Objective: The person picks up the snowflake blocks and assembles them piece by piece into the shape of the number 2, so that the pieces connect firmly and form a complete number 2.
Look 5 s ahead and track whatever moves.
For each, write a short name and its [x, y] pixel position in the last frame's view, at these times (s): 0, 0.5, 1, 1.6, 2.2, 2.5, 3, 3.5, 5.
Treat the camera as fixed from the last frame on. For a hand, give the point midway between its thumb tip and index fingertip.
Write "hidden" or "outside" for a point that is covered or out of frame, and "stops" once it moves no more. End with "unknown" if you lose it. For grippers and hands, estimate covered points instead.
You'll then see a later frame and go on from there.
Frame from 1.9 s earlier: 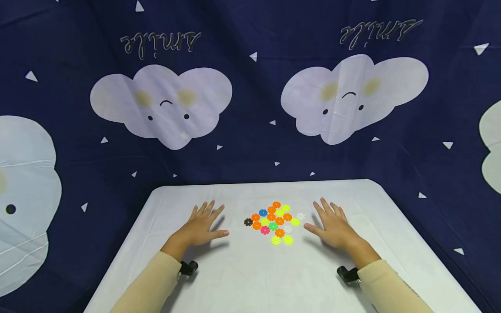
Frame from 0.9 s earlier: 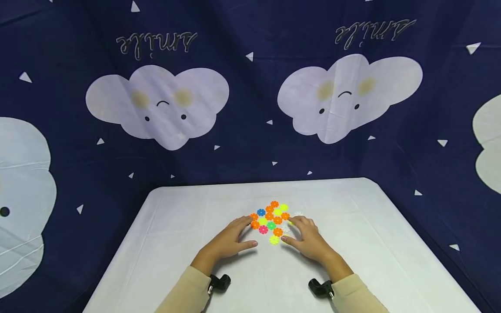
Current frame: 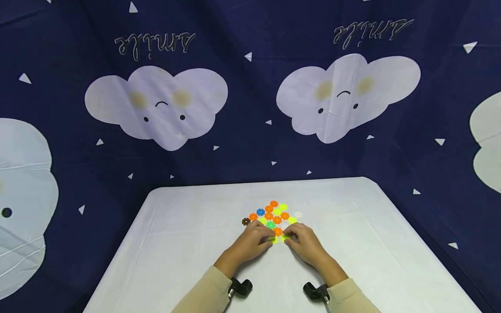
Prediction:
yellow snowflake block: [274, 240] [273, 239] [270, 243] [269, 241] [266, 234] [268, 234] [268, 236] [268, 237] [254, 228]
yellow snowflake block: [286, 238] [284, 237] [286, 238] [282, 238] [278, 234] [276, 233] [274, 236] [274, 238] [260, 226]
left hand: [275, 240] [274, 239] [273, 243] [271, 241] [269, 236] [268, 235] [269, 236] [269, 235] [264, 227]

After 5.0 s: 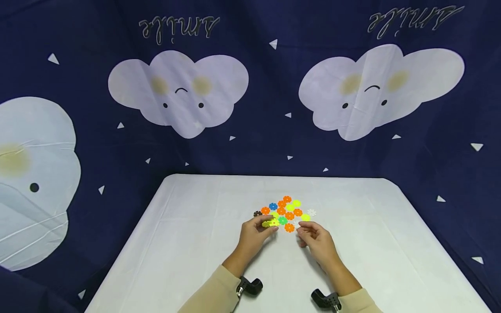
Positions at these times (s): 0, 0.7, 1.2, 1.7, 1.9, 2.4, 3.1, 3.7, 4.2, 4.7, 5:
orange snowflake block: [290, 228] [289, 227] [292, 229] [289, 226] [287, 226] [286, 226] [285, 229] [274, 217] [282, 221] stops
right hand: [298, 229] [290, 227] [290, 230] [289, 227] [288, 227] [287, 228] [287, 232] [298, 223] [299, 227] [294, 224] [293, 224]

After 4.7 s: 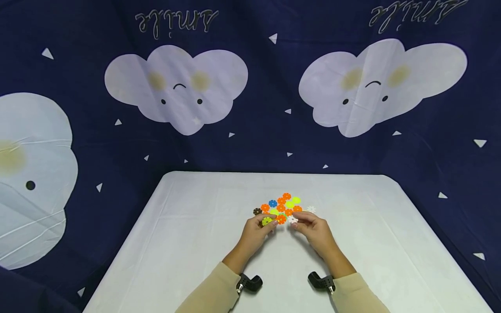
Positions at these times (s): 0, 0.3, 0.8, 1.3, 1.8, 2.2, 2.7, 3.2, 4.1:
yellow snowflake block: [267, 222] [266, 221] [267, 222] [269, 227] [271, 231] [266, 222] [266, 223] [257, 212] [258, 215]
yellow snowflake block: [274, 220] [273, 219] [273, 221] [273, 220] [273, 220] [273, 220] [271, 221] [263, 212] [265, 215]
orange snowflake block: [281, 219] [281, 219] [281, 217] [280, 221] [281, 221] [279, 218] [276, 219] [269, 212] [271, 213]
white snowflake block: [293, 220] [291, 221] [289, 220] [286, 222] [286, 221] [284, 221] [281, 222] [275, 216] [277, 218]
yellow snowflake block: [305, 214] [305, 214] [305, 214] [305, 214] [305, 214] [305, 214] [305, 214] [305, 215] [290, 222]
left hand: [278, 221] [278, 220] [279, 221] [279, 223] [279, 221] [281, 223] [278, 220] [272, 212] [273, 214]
right hand: [294, 221] [293, 222] [291, 222] [288, 224] [289, 223] [288, 223] [285, 224] [305, 218] [289, 222]

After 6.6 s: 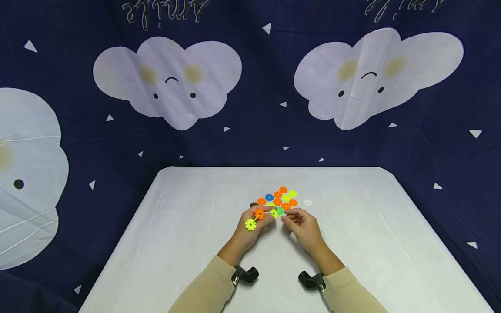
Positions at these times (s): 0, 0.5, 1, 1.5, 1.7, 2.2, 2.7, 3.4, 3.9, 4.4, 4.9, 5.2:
yellow snowflake block: [250, 224] [250, 224] [250, 224] [251, 223] [252, 223] [253, 226] [252, 226] [243, 213] stops
yellow snowflake block: [254, 219] [255, 219] [255, 219] [255, 218] [256, 218] [256, 220] [256, 220] [248, 208] stops
orange snowflake block: [259, 214] [259, 214] [258, 214] [258, 213] [258, 213] [259, 216] [259, 215] [252, 204] stops
white snowflake block: [267, 213] [267, 214] [267, 213] [265, 212] [265, 212] [267, 214] [267, 214] [260, 206] stops
white snowflake block: [307, 203] [307, 203] [304, 208] [279, 218] [280, 217] [278, 220] [276, 220] [269, 216] stops
pink snowflake block: [271, 216] [271, 216] [271, 216] [271, 216] [271, 216] [271, 216] [271, 216] [271, 216] [272, 220] [273, 225] [277, 227] [276, 223]
left hand: [274, 214] [275, 214] [274, 213] [272, 211] [273, 212] [274, 214] [273, 215] [265, 205] stops
right hand: [284, 217] [310, 204] [303, 209] [281, 216] [280, 217] [280, 220] [278, 222] [280, 218] [274, 221] [272, 224] [274, 228] [275, 224]

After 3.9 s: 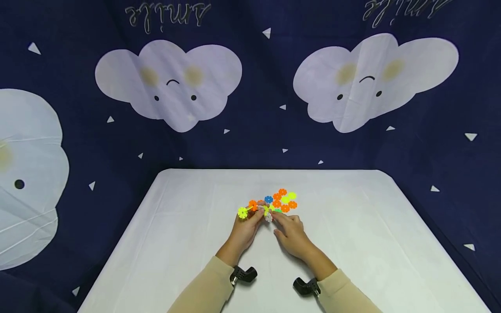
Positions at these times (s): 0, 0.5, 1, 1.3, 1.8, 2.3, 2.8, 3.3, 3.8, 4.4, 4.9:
yellow snowflake block: [243, 213] [245, 213] [245, 214] [244, 214] [242, 217] [240, 219] [242, 221] [241, 223] [238, 212] [240, 226] [239, 224]
yellow snowflake block: [248, 209] [250, 210] [250, 211] [250, 211] [246, 211] [245, 213] [246, 216] [245, 217] [244, 209] [244, 219] [243, 217]
right hand: [274, 222] [271, 226] [274, 230] [274, 226] [278, 221] [277, 222] [277, 223] [277, 224] [276, 223] [276, 221] [286, 211]

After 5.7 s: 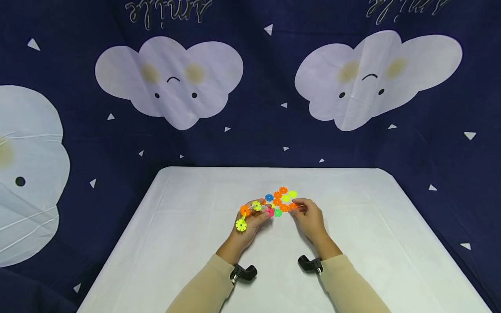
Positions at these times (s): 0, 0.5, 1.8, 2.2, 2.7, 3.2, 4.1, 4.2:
yellow snowflake block: [241, 225] [244, 231] [253, 240] [246, 234] [240, 226] [238, 220] [242, 230] [242, 230]
yellow snowflake block: [243, 217] [244, 223] [251, 232] [247, 225] [241, 219] [241, 214] [242, 222] [242, 222]
orange snowflake block: [245, 210] [245, 216] [249, 224] [247, 217] [242, 211] [243, 207] [242, 213] [242, 214]
white snowflake block: [251, 208] [251, 212] [253, 219] [252, 212] [247, 206] [248, 204] [246, 209] [246, 209]
orange snowflake block: [293, 207] [279, 218] [277, 219] [275, 216] [270, 213] stops
orange snowflake block: [284, 208] [284, 208] [284, 208] [284, 208] [284, 208] [283, 207] [279, 217] [278, 219]
right hand: [292, 207] [280, 218] [278, 221] [277, 222] [279, 217] [283, 208] [280, 216] [279, 218]

